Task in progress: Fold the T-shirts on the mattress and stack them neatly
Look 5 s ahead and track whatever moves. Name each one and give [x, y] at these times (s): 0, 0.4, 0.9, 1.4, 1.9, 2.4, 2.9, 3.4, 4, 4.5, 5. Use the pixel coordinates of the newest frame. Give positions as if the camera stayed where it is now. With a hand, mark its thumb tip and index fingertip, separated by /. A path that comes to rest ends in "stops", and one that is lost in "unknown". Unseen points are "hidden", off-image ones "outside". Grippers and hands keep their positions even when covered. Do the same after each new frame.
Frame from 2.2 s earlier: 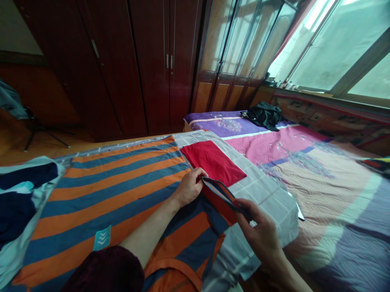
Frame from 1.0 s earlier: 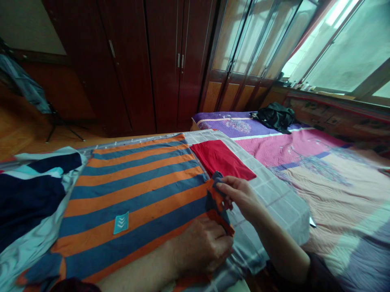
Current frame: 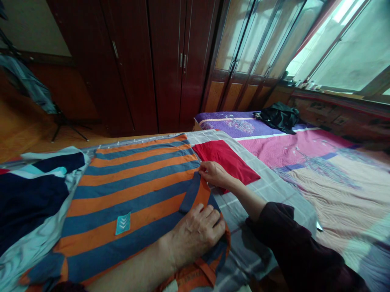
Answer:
left hand: [216, 226]/[221, 224] [212, 227]/[214, 228] [189, 199]/[186, 198] [178, 191]/[180, 188] [204, 237]/[216, 221] [216, 230]/[216, 226] [222, 235]/[222, 232] [217, 217]/[208, 215] [182, 196]/[188, 191] [213, 235]/[212, 238] [212, 240]/[212, 240]
right hand: [202, 172]/[200, 174] [202, 174]/[200, 174] [199, 175]/[199, 177] [196, 176]/[196, 178] [195, 173]/[195, 177] [198, 173]/[198, 176] [202, 174]/[198, 173] [204, 175]/[199, 174] [206, 173]/[199, 170] [190, 186]/[187, 167] [182, 193]/[180, 174]

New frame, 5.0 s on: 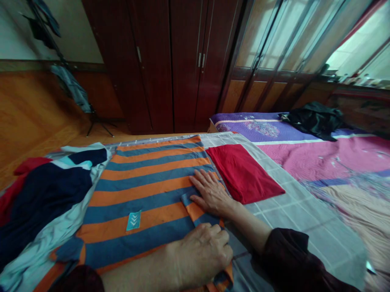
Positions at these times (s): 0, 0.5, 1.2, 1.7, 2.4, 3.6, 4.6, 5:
orange and blue striped T-shirt: [155, 204] [160, 201] [167, 195] [169, 195] [175, 197] [165, 196] [162, 197] [165, 191]
left hand: [222, 258]/[221, 258] [93, 232]/[105, 228] outside outside [111, 254]/[112, 231] outside [97, 208]/[112, 206] [99, 206]/[111, 204]
right hand: [192, 199]/[191, 179] [179, 240]/[165, 213] outside/[134, 290] outside outside [139, 191]/[142, 199] [109, 260]/[107, 255] outside

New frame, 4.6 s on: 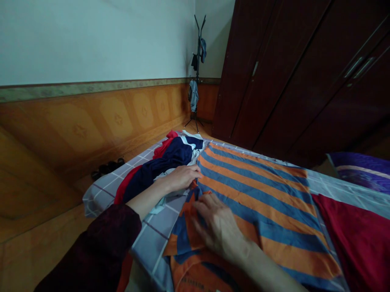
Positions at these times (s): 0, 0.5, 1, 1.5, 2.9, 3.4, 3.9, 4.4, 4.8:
orange and blue striped T-shirt: [244, 207] [244, 202] [245, 202] [245, 204] [243, 203] [244, 205] [245, 207] [251, 209] [251, 211]
left hand: [194, 178]/[201, 183] [194, 178]/[200, 181] [195, 180]/[198, 183] [196, 180]/[195, 184] [195, 182]/[194, 185] [195, 186]/[194, 187] [198, 182]/[195, 181] [182, 259]/[176, 253] [212, 231]/[210, 195]
right hand: [196, 217]/[194, 212] [182, 254]/[189, 253] [183, 261]/[178, 245] unknown

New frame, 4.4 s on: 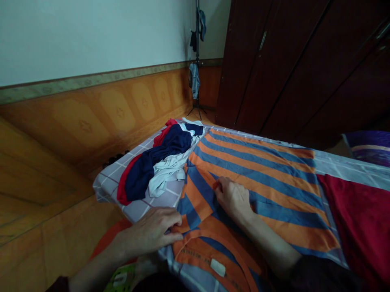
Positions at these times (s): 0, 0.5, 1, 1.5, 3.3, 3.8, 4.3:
orange and blue striped T-shirt: [249, 191] [249, 192] [247, 192] [243, 198] [247, 209] [244, 213] [244, 213]
left hand: [181, 235]/[176, 230] [210, 211]/[209, 179] [201, 253]/[210, 212] [181, 253]/[184, 259] [168, 231]/[189, 235] [179, 256]/[193, 263] unknown
right hand: [221, 185]/[218, 185] [206, 194]/[206, 177] [235, 211]/[226, 194] outside unknown

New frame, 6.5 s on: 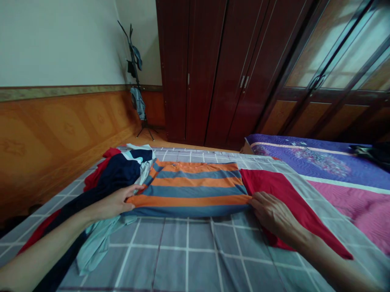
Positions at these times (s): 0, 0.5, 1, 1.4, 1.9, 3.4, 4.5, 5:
left hand: [135, 209]/[146, 191] [189, 198]/[189, 184] [188, 200]/[185, 182] [189, 201]/[186, 182] [187, 200]/[185, 182] [121, 224]/[141, 217] [165, 167]/[166, 168] [164, 167]/[164, 172]
right hand: [255, 205]/[252, 211] [203, 202]/[201, 190] [200, 188]/[200, 175] [208, 178]/[210, 168] [195, 213]/[194, 194] [264, 220]/[256, 217] [185, 193]/[184, 179] [183, 191]/[182, 180]

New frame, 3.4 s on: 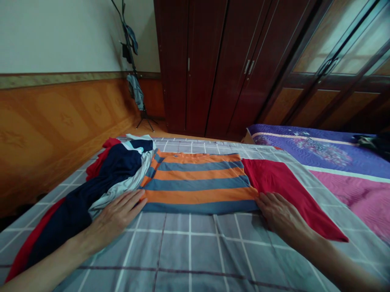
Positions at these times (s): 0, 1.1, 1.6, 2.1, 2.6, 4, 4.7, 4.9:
left hand: [125, 210]/[145, 204] [166, 157]/[168, 157] [165, 157]/[166, 162] [165, 156]/[164, 160] [179, 166]/[182, 163] [182, 175]/[180, 161] unknown
right hand: [265, 207]/[257, 204] [187, 182]/[186, 168] [186, 179]/[184, 169] [186, 179]/[184, 169] [187, 179]/[184, 169] [197, 170]/[201, 159] [220, 159]/[223, 160] [220, 159]/[224, 161]

